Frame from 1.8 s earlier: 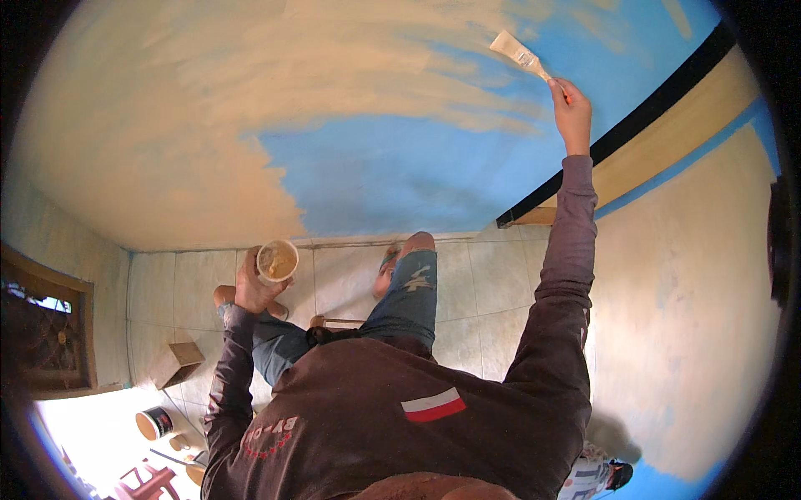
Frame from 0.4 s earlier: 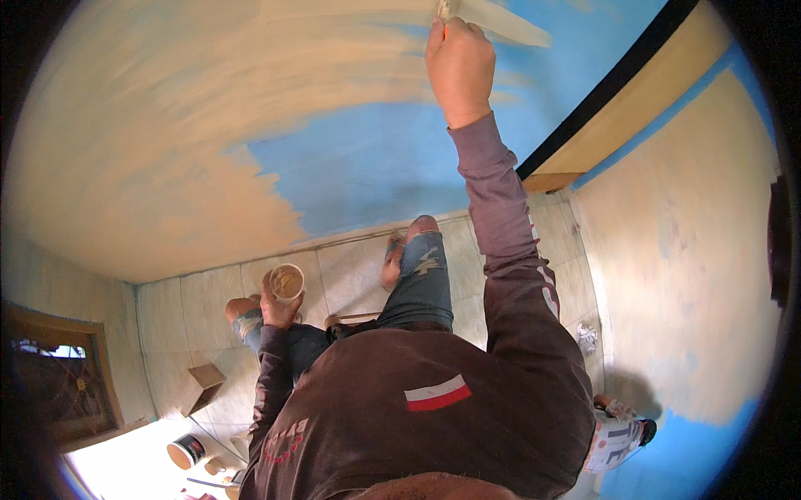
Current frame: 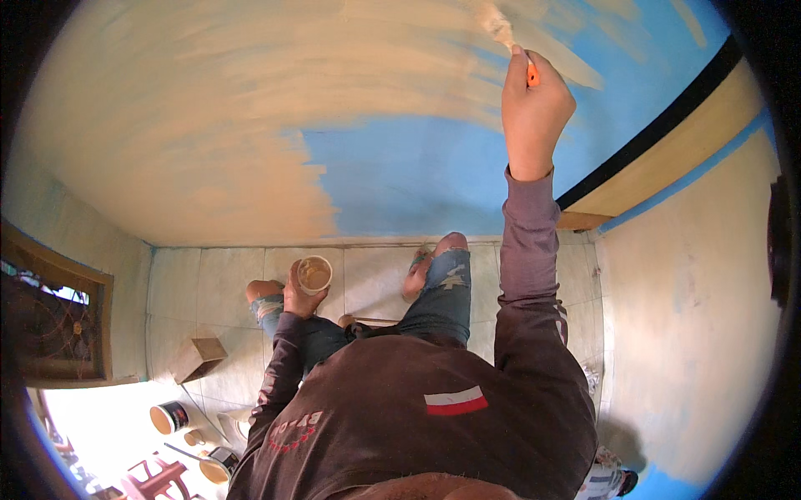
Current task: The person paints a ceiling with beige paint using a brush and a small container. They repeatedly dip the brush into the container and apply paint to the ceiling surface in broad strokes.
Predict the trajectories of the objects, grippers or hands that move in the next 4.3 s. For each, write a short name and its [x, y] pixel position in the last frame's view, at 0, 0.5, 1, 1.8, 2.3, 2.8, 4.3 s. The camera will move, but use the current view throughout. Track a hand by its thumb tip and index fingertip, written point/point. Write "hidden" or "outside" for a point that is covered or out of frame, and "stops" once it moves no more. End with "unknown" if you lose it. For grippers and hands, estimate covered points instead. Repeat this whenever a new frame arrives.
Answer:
paintbrush with orange-tipped handle: [508, 40] [369, 22] [517, 47] [624, 117] [558, 69] [426, 31] [584, 57]
right hand: [512, 52]/[515, 59] [391, 34]/[396, 31] [539, 62]/[543, 63] [627, 130]/[627, 133] [555, 78]/[557, 93] [435, 45]/[441, 49] [603, 88]/[603, 74]

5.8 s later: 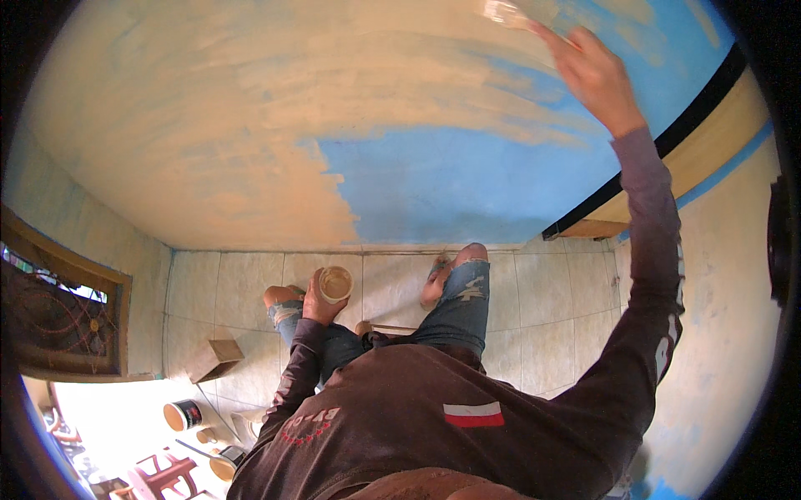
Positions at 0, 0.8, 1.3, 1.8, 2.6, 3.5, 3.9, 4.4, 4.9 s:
paintbrush with orange-tipped handle: [516, 18] [532, 8] [572, 36] [289, 68] [498, 95] [431, 65] [402, 48] [582, 100] [567, 96]
right hand: [561, 56]/[535, 24] [574, 33]/[549, 6] [604, 78]/[590, 48] [333, 72]/[299, 64] [536, 121]/[514, 99] [488, 93]/[455, 70] [452, 68]/[418, 49] [612, 129]/[598, 106] [600, 130]/[585, 103]

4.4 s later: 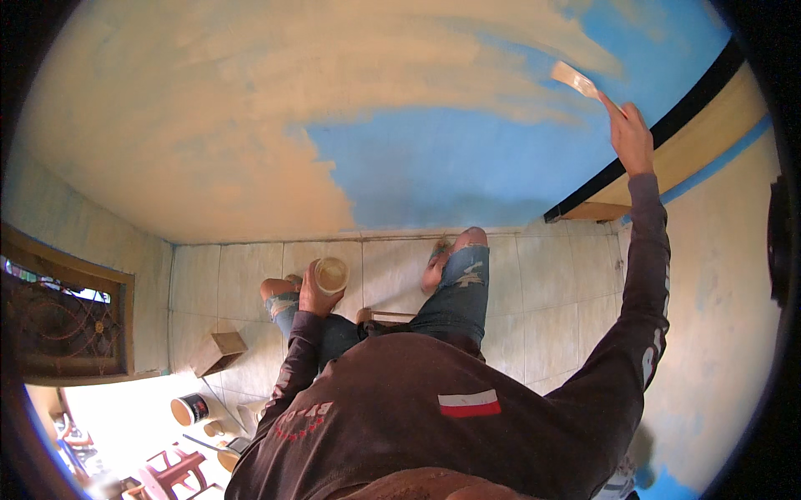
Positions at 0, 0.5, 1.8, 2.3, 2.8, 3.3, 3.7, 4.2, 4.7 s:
paintbrush with orange-tipped handle: [586, 86] [570, 82] [350, 242] [342, 248] [344, 253] [342, 239] [347, 239] [359, 222] [301, 101]
small plastic cup of beige paint: [330, 274] [331, 274] [337, 253] [343, 258] [343, 255] [326, 234] [328, 233] [316, 226] [267, 138]
left hand: [343, 288]/[319, 259] [344, 288]/[320, 259] [346, 278]/[325, 233] [354, 282]/[331, 234] [354, 280]/[330, 233] [342, 253]/[308, 221] [344, 251]/[308, 220] [338, 237]/[299, 214] [291, 150]/[248, 137]
right hand: [617, 118]/[603, 93] [604, 118]/[589, 90] [360, 245]/[365, 236] [353, 250]/[359, 243] [353, 254]/[360, 247] [367, 241]/[365, 231] [378, 244]/[374, 231] [389, 225]/[387, 218] [331, 108]/[330, 111]

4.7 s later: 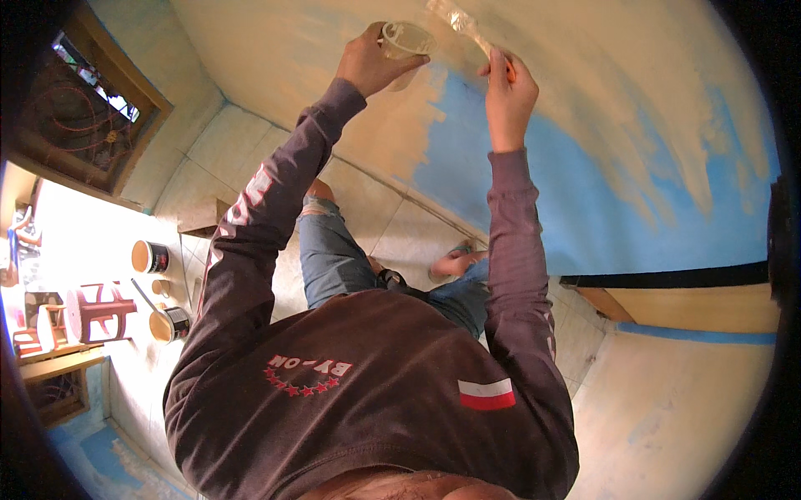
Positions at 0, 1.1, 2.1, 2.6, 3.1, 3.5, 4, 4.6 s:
paintbrush with orange-tipped handle: [469, 29] [486, 23] [501, 25] outside [528, 20] [559, 50] [589, 85] outside
small plastic cup of beige paint: [407, 41] [377, 169] [379, 200] [375, 196] [382, 200] [376, 194] [384, 202] [374, 195]
left hand: [425, 64]/[387, 30] [383, 190]/[365, 152] [382, 220]/[367, 182] [380, 217]/[363, 181] [385, 221]/[371, 183] [381, 214]/[363, 179] [386, 222]/[372, 184] [378, 215]/[362, 179]
right hand: [494, 53]/[486, 55] [503, 43]/[505, 39] [521, 54]/[516, 31] [522, 31]/[502, 6] [562, 64]/[545, 33] outside [619, 125]/[605, 95] [463, 14]/outside

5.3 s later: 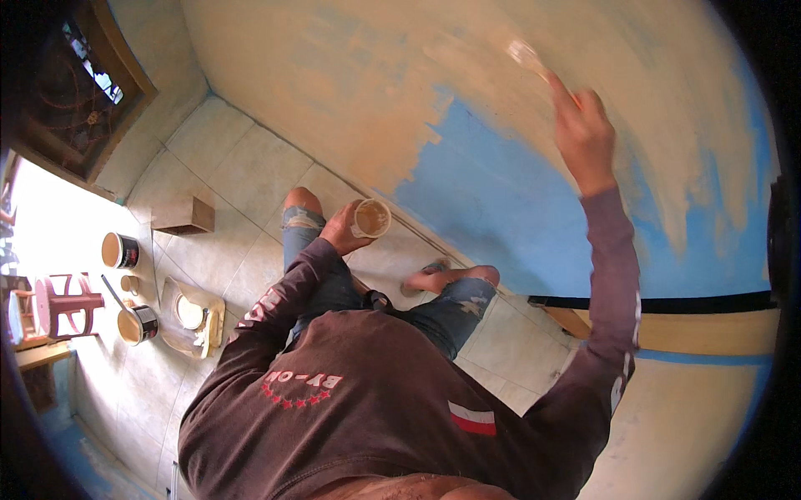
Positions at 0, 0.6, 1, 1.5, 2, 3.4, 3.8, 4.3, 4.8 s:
paintbrush with orange-tipped handle: [532, 61] [543, 57] [607, 149] [566, 101] [514, 55] [569, 148] [454, 45] [522, 100] [476, 56]
right hand: [565, 103]/[548, 73] [576, 93]/[561, 67] [625, 192]/[619, 167] outside [547, 89]/[529, 63] [586, 184]/[578, 155] [484, 86]/[471, 58] [540, 139]/[535, 113] [498, 82]/[497, 75]

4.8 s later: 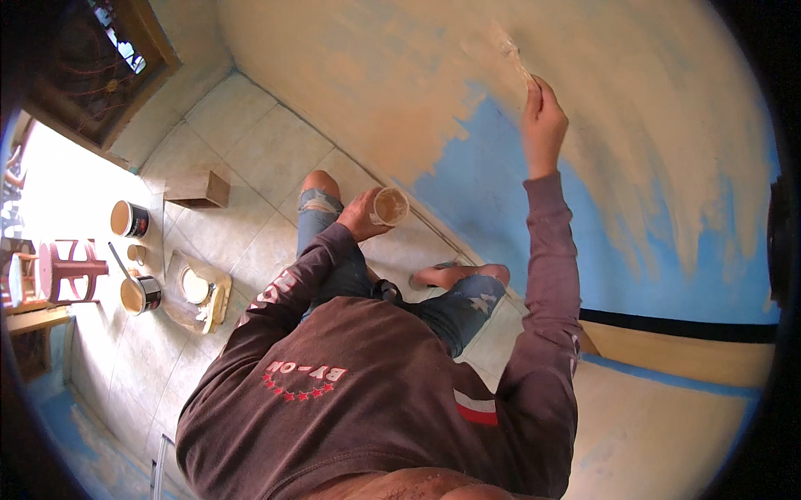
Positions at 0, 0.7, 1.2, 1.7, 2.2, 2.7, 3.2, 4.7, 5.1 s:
paintbrush with orange-tipped handle: [517, 60] [584, 222] [526, 172] [599, 256] [569, 227] [534, 171] [604, 280] [664, 244] [651, 218]
small plastic cup of beige paint: [389, 207] [389, 210] [388, 210] [386, 213] [385, 210] [375, 207] [378, 208] [375, 205] [370, 203]
left hand: [388, 227]/[380, 187] [388, 230]/[381, 191] [387, 232]/[381, 192] [386, 234]/[379, 194] [385, 231]/[377, 191] [378, 226]/[372, 191] [379, 227]/[372, 192] [376, 224]/[370, 188] [371, 221]/[365, 185]
right hand: [536, 88]/[535, 82] [579, 243]/[578, 241] [532, 204]/[533, 199] [591, 280]/[593, 276] [550, 235]/[558, 232] [533, 202]/[538, 195] [587, 293]/[592, 291] [662, 278]/[661, 275] [654, 249]/[654, 248]

